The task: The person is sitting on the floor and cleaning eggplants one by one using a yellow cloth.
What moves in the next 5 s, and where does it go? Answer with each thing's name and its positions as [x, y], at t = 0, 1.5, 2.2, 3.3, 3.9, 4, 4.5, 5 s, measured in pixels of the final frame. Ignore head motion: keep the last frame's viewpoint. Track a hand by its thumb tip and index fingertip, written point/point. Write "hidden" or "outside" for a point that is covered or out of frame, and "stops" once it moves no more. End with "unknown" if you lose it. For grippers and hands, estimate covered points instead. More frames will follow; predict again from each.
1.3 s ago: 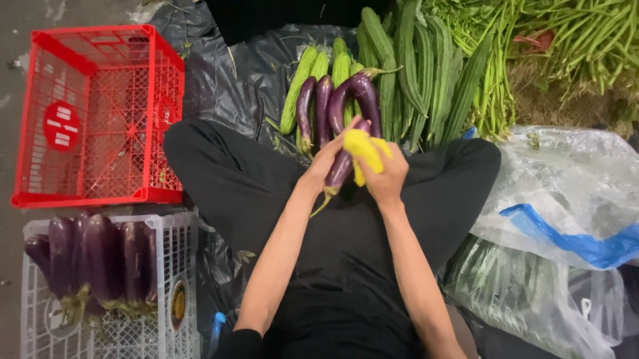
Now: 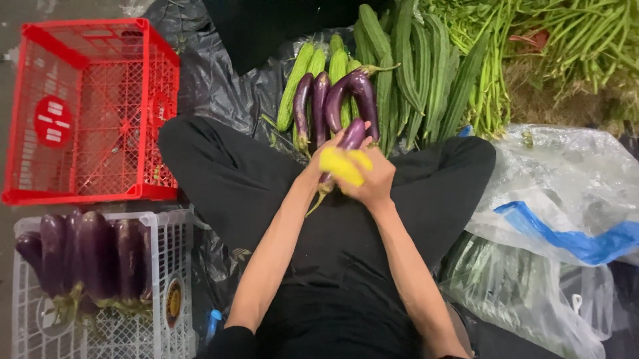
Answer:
yellow cloth: [342, 166] [368, 152] [353, 158] [358, 149] [351, 155] [364, 148] [360, 152] [345, 160]
straight purple eggplant: [341, 155] [334, 151] [340, 154] [340, 163] [343, 161] [346, 169] [343, 168] [337, 161]
left hand: [345, 128]/[362, 122] [320, 115]/[340, 120] [339, 118]/[358, 105] [330, 125]/[341, 128] [336, 120]/[354, 108] [348, 124]/[365, 130] [340, 126]/[362, 131] [333, 117]/[357, 124]
right hand: [332, 172]/[344, 153] [371, 145]/[386, 118] [343, 168]/[361, 137] [351, 155]/[370, 131] [344, 160]/[353, 142] [356, 149]/[370, 134] [359, 150]/[360, 142] [342, 165]/[351, 143]

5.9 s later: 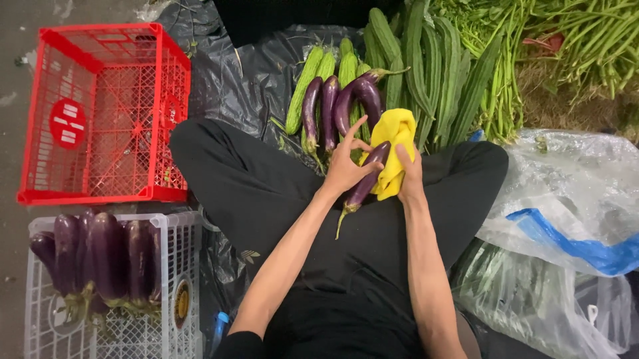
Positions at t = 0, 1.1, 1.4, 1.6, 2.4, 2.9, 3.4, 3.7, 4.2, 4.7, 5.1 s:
yellow cloth: [394, 145] [413, 162] [403, 149] [412, 143] [418, 157] [412, 159] [402, 166] [403, 164] [406, 167] [392, 164] [400, 164]
straight purple eggplant: [368, 175] [381, 178] [374, 164] [377, 160] [385, 171] [380, 158] [378, 171] [379, 172] [377, 169] [367, 170] [373, 165]
left hand: [387, 167]/[365, 118] [377, 203]/[357, 201] [370, 183]/[367, 179] [368, 170]/[362, 160] [366, 174]/[369, 158] [371, 190]/[366, 179] [366, 183]/[371, 167] [365, 186]/[371, 171] [361, 176]/[365, 165] [365, 183]/[362, 184] [361, 175]/[373, 144]
right hand: [400, 144]/[395, 143] [400, 157]/[413, 134] [401, 142]/[415, 124] [409, 137]/[429, 120] [461, 130]/[429, 140] [409, 156]/[412, 129] [406, 140]/[412, 144] [401, 140]/[411, 142] [403, 141]/[407, 142] [379, 154]/[393, 137] [414, 133]/[415, 132]

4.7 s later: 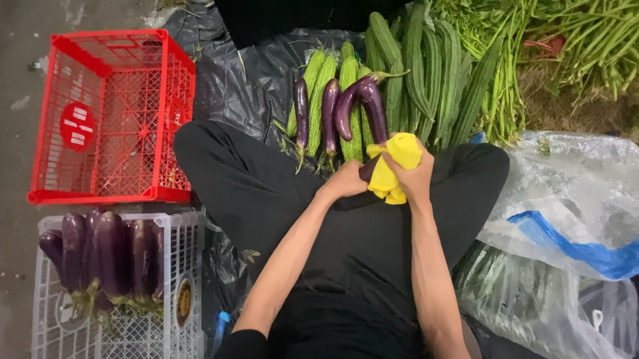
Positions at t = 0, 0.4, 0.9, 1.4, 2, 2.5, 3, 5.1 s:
yellow cloth: [393, 165] [402, 164] [395, 160] [384, 164] [388, 163] [396, 158] [395, 154] [358, 172]
straight purple eggplant: [368, 171] [375, 166] [375, 150] [374, 139] [380, 144] [369, 160] [367, 161] [354, 129]
left hand: [367, 183]/[364, 185] [363, 175]/[375, 144] [356, 171]/[365, 159] [367, 165]/[363, 171] [368, 172]/[367, 164] [365, 174]/[371, 157] [367, 174]/[370, 159] [346, 124]/[349, 108]
right hand: [380, 154]/[394, 137] [416, 133]/[417, 132] [419, 139]/[405, 120] [396, 142]/[391, 144] [403, 140]/[406, 124] [422, 146]/[446, 134] [407, 141]/[404, 142] [353, 176]/[363, 157]

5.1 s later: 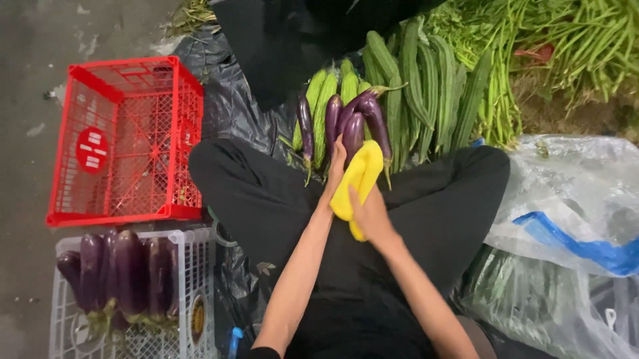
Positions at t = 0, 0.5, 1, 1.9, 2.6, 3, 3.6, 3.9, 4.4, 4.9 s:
yellow cloth: [357, 182] [352, 152] [361, 178] [349, 168] [398, 143] [377, 164] [356, 165] [339, 182] [373, 135] [380, 154]
straight purple eggplant: [351, 142] [347, 146] [350, 141] [354, 133] [356, 161] [359, 163] [347, 172] [340, 155] [354, 175] [355, 181]
left hand: [343, 137]/[345, 123] [361, 146]/[374, 136] [352, 152]/[358, 137] [338, 143]/[345, 124] [346, 145]/[350, 123] [355, 149]/[356, 128] [337, 147]/[345, 126] [337, 144]/[338, 125] [349, 147]/[362, 137] [361, 152]/[370, 140]
right hand: [352, 187]/[361, 169] [352, 142]/[378, 112] [369, 177]/[376, 141] [350, 158]/[367, 123] [400, 131]/[420, 114] [374, 161]/[388, 137] [355, 175]/[364, 142] [331, 203]/[336, 171] [364, 137]/[375, 110] [368, 160]/[389, 137]

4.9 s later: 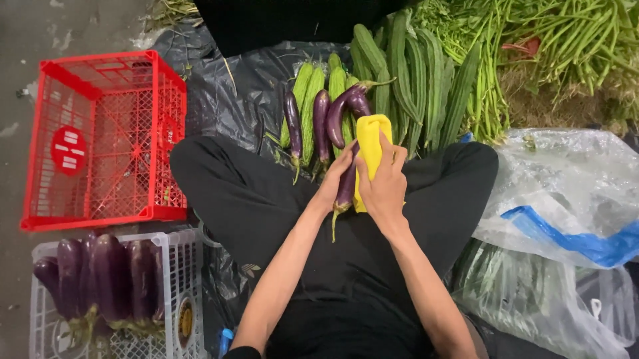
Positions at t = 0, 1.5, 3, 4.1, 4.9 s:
yellow cloth: [370, 152] [344, 164] [369, 178] [350, 199] [365, 179]
straight purple eggplant: [346, 179] [333, 182] [350, 185] [321, 159] [146, 222]
left hand: [352, 151]/[360, 137] [327, 154]/[339, 154] [350, 158]/[361, 142] [328, 147]/[317, 123] [172, 226]/[141, 201]
right hand: [358, 158]/[379, 135] [334, 162]/[345, 146] [363, 162]/[376, 156] [338, 175]/[350, 175] [365, 162]/[369, 154]

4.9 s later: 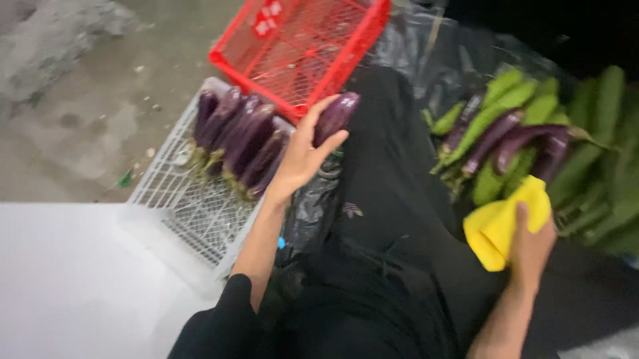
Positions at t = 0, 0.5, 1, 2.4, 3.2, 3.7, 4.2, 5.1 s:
yellow cloth: [502, 221] [495, 216] [491, 222] [541, 234] [540, 237] [511, 228] [512, 234] [511, 239]
straight purple eggplant: [333, 120] [263, 135] [274, 148] [284, 166] stops
curved purple eggplant: [519, 138] [519, 138] [519, 138] [508, 138] [503, 162] [458, 217] [490, 207] [515, 211]
left hand: [345, 137]/[339, 99] [273, 145]/[257, 111] [284, 154]/[271, 131] [506, 164]/[481, 155] [524, 189]/[524, 181] [490, 217]/[506, 200] [477, 234]/[458, 229] [524, 183]/[546, 167]
right hand: [521, 208]/[528, 203] [512, 203]/[521, 192] [513, 200]/[524, 202] [594, 230]/[573, 234] [589, 235]/[574, 235] [482, 232]/[525, 205] [497, 223]/[524, 210] [527, 216]/[554, 213]

